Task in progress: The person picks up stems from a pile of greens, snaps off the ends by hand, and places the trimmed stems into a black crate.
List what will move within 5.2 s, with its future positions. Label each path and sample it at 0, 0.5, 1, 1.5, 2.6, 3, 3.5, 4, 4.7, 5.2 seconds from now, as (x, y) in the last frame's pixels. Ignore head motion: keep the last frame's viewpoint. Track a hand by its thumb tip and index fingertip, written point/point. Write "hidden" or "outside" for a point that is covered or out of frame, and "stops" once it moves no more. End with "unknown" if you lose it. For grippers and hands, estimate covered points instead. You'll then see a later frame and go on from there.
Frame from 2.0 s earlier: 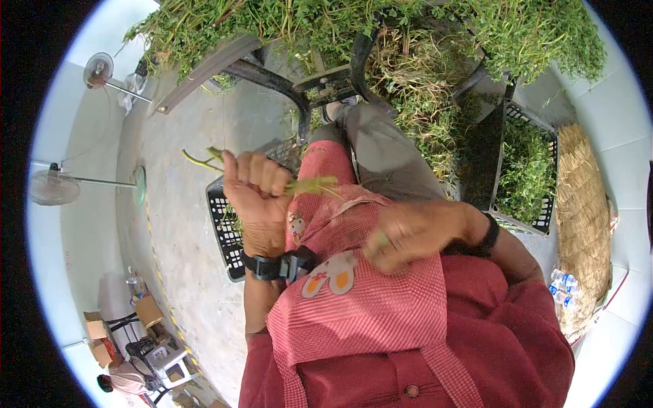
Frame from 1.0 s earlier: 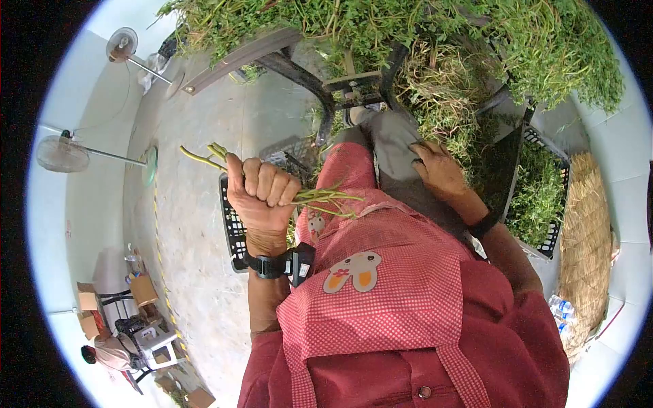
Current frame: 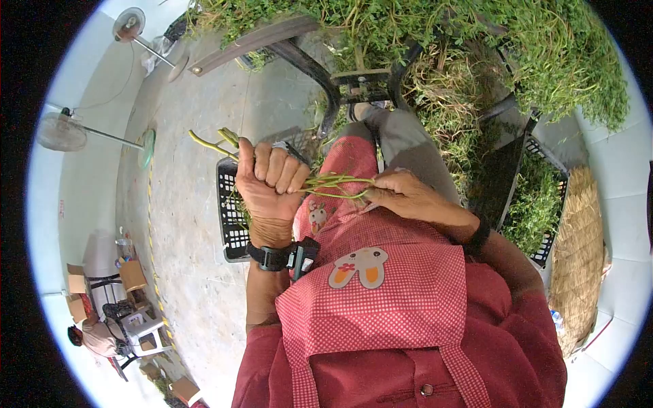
bunch of trimmed green stems: (284, 175) (296, 170) (200, 165) hidden hidden hidden hidden hidden hidden hidden
left hand: (242, 139)/(258, 176) (281, 135)/(290, 180) (211, 156)/(216, 173) (244, 192)/(241, 194) (295, 210)/(300, 210) (298, 212)/(302, 207) (309, 207)/(317, 203) (324, 231)/(320, 213) (297, 179)/(302, 182) (308, 183)/(314, 185)
right hand: (366, 196)/(364, 195) (392, 164)/(393, 167) (528, 168)/(526, 166) (463, 172)/(459, 175) (462, 81)/(443, 79) (477, 94)/(459, 90) (451, 99)/(436, 97) (410, 96)/(401, 101) outside outside

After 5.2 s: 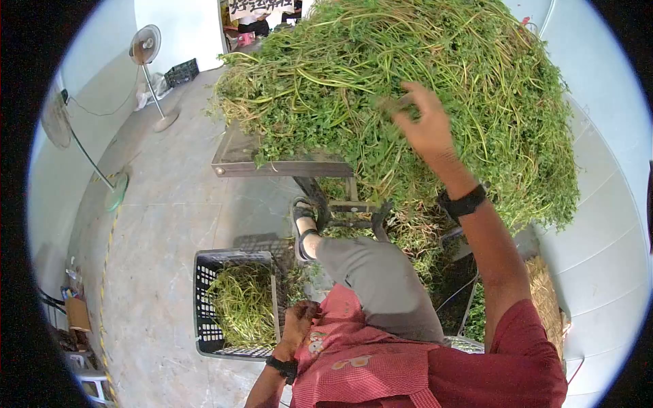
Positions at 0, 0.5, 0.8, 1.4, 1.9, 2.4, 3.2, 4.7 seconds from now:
branching green sprig: hidden (478, 147) (499, 162) (530, 192) (418, 289) (409, 294) (467, 281) (445, 312)
left hand: (314, 308)/(317, 309) (329, 289)/(332, 288) (356, 270)/(359, 271) (368, 283)/(371, 285) (408, 303)/(402, 273) (404, 309)/(398, 278) (356, 286)/(372, 292) (382, 292)/(394, 304)
right hand: (389, 121)/(397, 102) (497, 122)/(487, 121) (511, 133)/(496, 131) (546, 169)/(535, 167) (430, 238)/(417, 245) (417, 250)/(408, 254) (485, 233)/(475, 232) (423, 306)/(420, 296)

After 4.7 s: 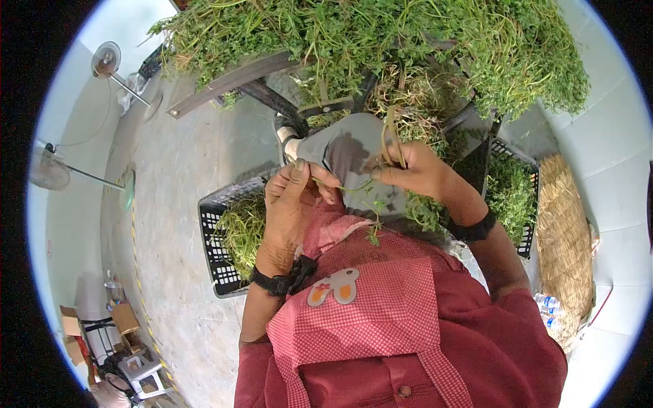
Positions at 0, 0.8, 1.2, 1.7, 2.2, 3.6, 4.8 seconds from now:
branching green sprig: (410, 188) (404, 180) (443, 163) (406, 184) (420, 196) (354, 187) (378, 211)
left hand: (300, 162)/(323, 177) (356, 205)/(365, 209) (286, 156)/(312, 169) (329, 165)/(352, 182) (306, 160)/(332, 171) (288, 146)/(299, 154) (332, 165)/(347, 173)
right hand: (372, 179)/(372, 170) (372, 169)/(382, 154) (415, 144)/(405, 142) (391, 165)/(401, 156) (406, 198)/(414, 186) (450, 155)/(453, 154) (366, 196)/(363, 200)

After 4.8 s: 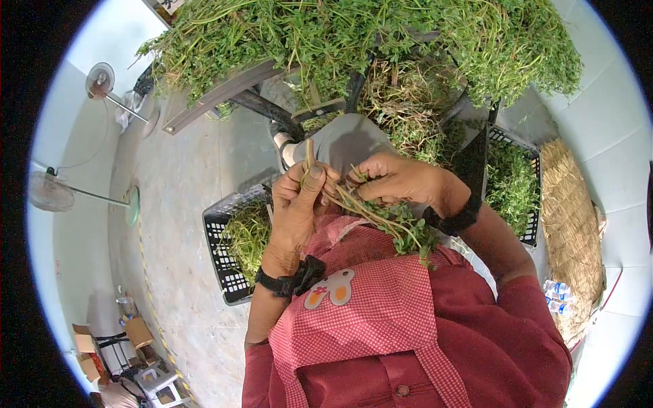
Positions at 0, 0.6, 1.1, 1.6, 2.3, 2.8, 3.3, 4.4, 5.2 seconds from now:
branching green sprig: (367, 211) (367, 212) (356, 213) (360, 211) (356, 209) (355, 211) (360, 212) (349, 204) (344, 210)
left hand: (317, 170)/(333, 176) (322, 170)/(335, 175) (300, 163)/(312, 176) (335, 165)/(345, 162) (318, 164)/(332, 167) (330, 167)/(341, 164) (341, 170)/(346, 167) (311, 158)/(327, 160) (287, 156)/(310, 157)
right hand: (355, 197)/(353, 201) (348, 199)/(348, 201) (425, 110)/(420, 117) (426, 79)/(417, 86) (403, 152)/(398, 147) (366, 164)/(367, 172) (362, 168)/(367, 165) (375, 187)/(374, 191) (368, 183)/(362, 181)

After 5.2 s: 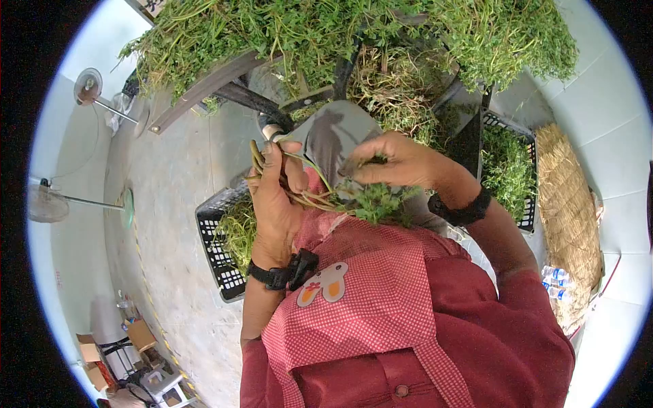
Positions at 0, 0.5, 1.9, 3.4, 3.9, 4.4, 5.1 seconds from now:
branching green sprig: (332, 202) (326, 204) (323, 199) (303, 196) (347, 172) (344, 159) (321, 161)
left hand: (269, 148)/(294, 147) (264, 149)/(289, 149) (249, 151)/(274, 154) (227, 154)/(235, 166) (316, 128)/(326, 140) (291, 115)/(302, 122) (263, 122)/(277, 127)
right hand: (356, 172)/(350, 170) (339, 203)/(332, 201) (334, 192)/(332, 183) (519, 144)/(513, 143) (348, 141)/(350, 111) (377, 180)/(370, 141) (352, 158)/(343, 135)

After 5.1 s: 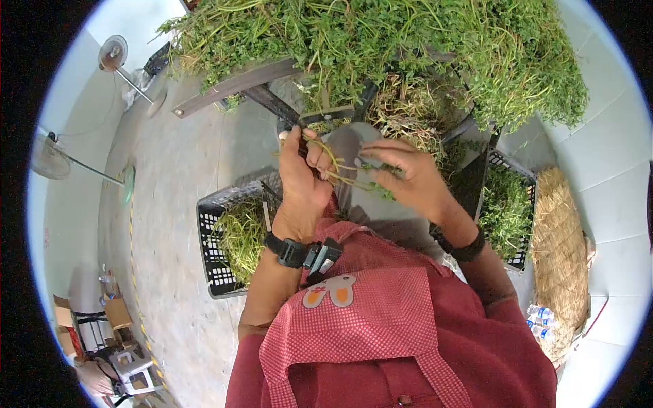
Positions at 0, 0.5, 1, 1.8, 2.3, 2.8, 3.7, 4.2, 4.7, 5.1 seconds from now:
branching green sprig: (345, 175) (341, 181) (332, 185) (329, 180) (328, 168) (339, 167) (343, 167) (345, 172) (342, 160) (346, 161)
left hand: (295, 129)/(309, 136) (297, 132)/(315, 146) (272, 136)/(281, 142) (283, 142)/(298, 147) (286, 153)/(299, 154) (296, 153)/(315, 155) (299, 151)/(310, 155) (304, 157)/(314, 157) (305, 157)/(317, 157) (309, 159)/(322, 157)
right hand: (374, 177)/(369, 155) (372, 177)/(376, 168) (392, 157)/(385, 153) (366, 186)/(372, 177) (398, 177)/(394, 175) (353, 174)/(348, 165) (393, 169)/(391, 151) (424, 139)/(426, 134) (368, 166)/(364, 157) (358, 165)/(352, 154)

